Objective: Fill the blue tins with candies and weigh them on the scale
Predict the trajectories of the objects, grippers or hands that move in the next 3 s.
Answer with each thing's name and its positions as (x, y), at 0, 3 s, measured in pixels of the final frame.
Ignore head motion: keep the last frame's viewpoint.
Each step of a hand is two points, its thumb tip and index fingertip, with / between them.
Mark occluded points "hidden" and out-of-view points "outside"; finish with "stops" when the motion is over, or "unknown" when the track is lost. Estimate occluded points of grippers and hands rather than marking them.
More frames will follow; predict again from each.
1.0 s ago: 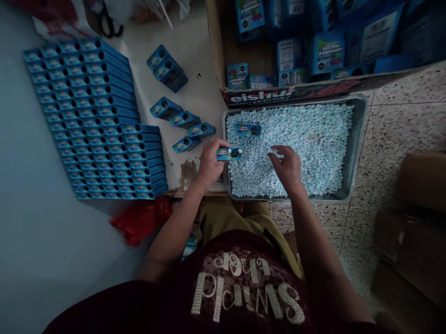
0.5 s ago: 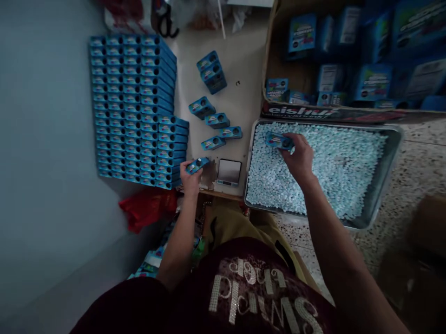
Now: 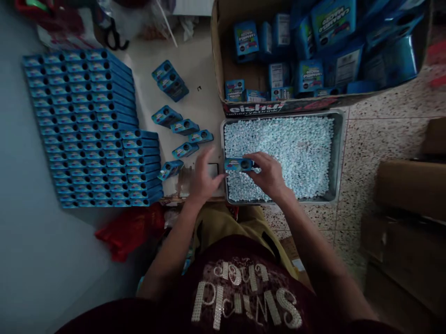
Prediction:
blue candy tin: (238, 165) (199, 135)
right hand: (246, 168)/(241, 159) (200, 155)/(217, 129)

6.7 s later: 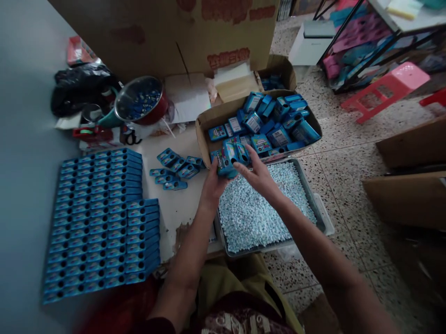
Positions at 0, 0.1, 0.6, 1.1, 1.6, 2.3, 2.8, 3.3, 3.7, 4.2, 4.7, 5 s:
blue candy tin: (224, 164) (223, 164) (230, 226) (214, 222) (225, 205) (247, 206) (247, 209) (244, 207) (234, 204) (237, 202) (236, 198) (228, 197)
blue candy tin: hidden (237, 160) (232, 213) (213, 211) (222, 195) (245, 197) (245, 201) (242, 198) (233, 196) (237, 193) (234, 189) (225, 188)
left hand: (218, 155)/(226, 154) (218, 158)/(225, 155) (231, 248)/(226, 205) (222, 224)/(212, 211) (230, 206)/(223, 195) (255, 214)/(240, 194) (256, 216)/(242, 196) (250, 214)/(239, 196) (232, 205)/(231, 193) (242, 206)/(235, 190) (245, 207)/(233, 187) (236, 207)/(223, 187)

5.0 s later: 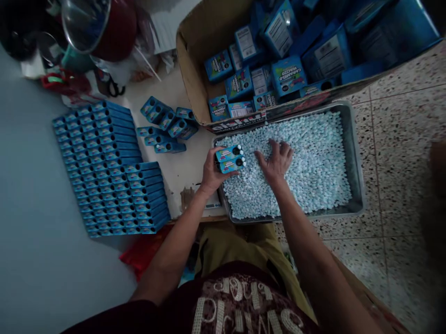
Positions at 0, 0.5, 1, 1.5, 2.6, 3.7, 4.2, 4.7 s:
blue candy tin: (231, 165) (237, 171) (240, 170) (230, 173) (244, 169) (241, 183) (262, 189) (258, 185)
blue candy tin: (229, 153) (236, 160) (238, 157) (228, 159) (243, 156) (247, 159) stops
left hand: (242, 177)/(226, 152) (245, 175)/(233, 155) (248, 175)/(229, 153) (238, 189)/(222, 157) (255, 183)/(241, 153) (248, 187)/(239, 176) (257, 187)/(258, 181) (264, 187)/(257, 178)
right hand: (261, 152)/(269, 146) (276, 158)/(265, 162) (276, 173)/(267, 162) (250, 178)/(251, 166) unknown

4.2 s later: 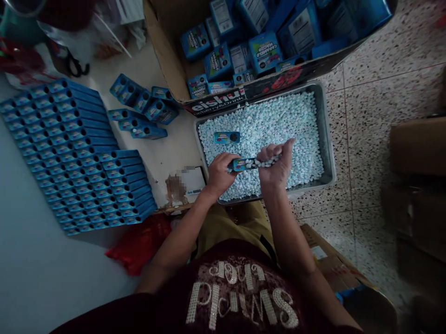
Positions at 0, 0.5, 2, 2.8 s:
blue candy tin: (243, 164) (239, 161) (200, 164) (174, 128)
left hand: (239, 165)/(240, 159) (245, 165)/(238, 156) (203, 171)/(197, 162) (223, 151)/(209, 131)
right hand: (293, 137)/(278, 156) (274, 152)/(277, 154) (271, 147)/(271, 152) (272, 127)/(270, 140)

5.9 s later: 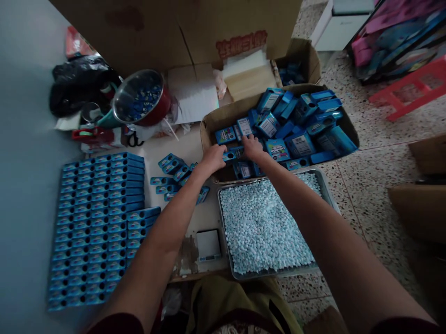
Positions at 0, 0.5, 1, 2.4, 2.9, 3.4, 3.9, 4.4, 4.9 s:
blue candy tin: (232, 154) (187, 177) (207, 198) (219, 209) (220, 211) (226, 216) (213, 226) (210, 229) (236, 219)
blue candy tin: hidden (245, 150) (245, 203) (249, 215) (238, 216) (233, 222) (220, 233) (217, 238) (244, 229)
left hand: (222, 162)/(226, 153) (182, 178)/(177, 170) (206, 198)/(200, 189) (221, 211)/(217, 204) (233, 216)/(219, 206) (245, 227)/(225, 219) (227, 236)/(209, 227) (222, 239)/(210, 228) (244, 231)/(235, 218)
right hand: (243, 154)/(242, 142) (246, 154)/(245, 150) (247, 214)/(249, 200) (241, 225)/(245, 220) unknown

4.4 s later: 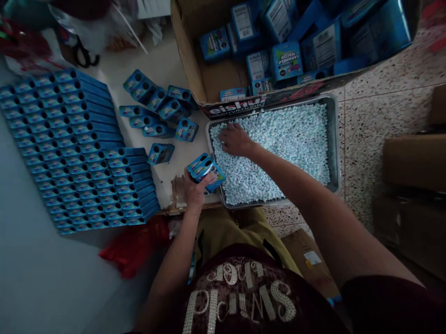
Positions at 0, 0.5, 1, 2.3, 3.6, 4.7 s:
blue candy tin: (201, 167) (229, 158) (251, 151) (242, 150) (244, 154) (241, 151)
blue candy tin: (208, 175) (237, 167) (256, 162) (246, 159) (245, 165) (243, 162)
left hand: (213, 175)/(201, 167) (236, 167)/(228, 158) (263, 171)/(247, 148) (253, 166)/(241, 142) (247, 174)/(240, 148) (249, 171)/(241, 146)
right hand: (221, 146)/(221, 142) (258, 134)/(250, 132) (293, 135)/(286, 141) (281, 159)/(274, 158) unknown

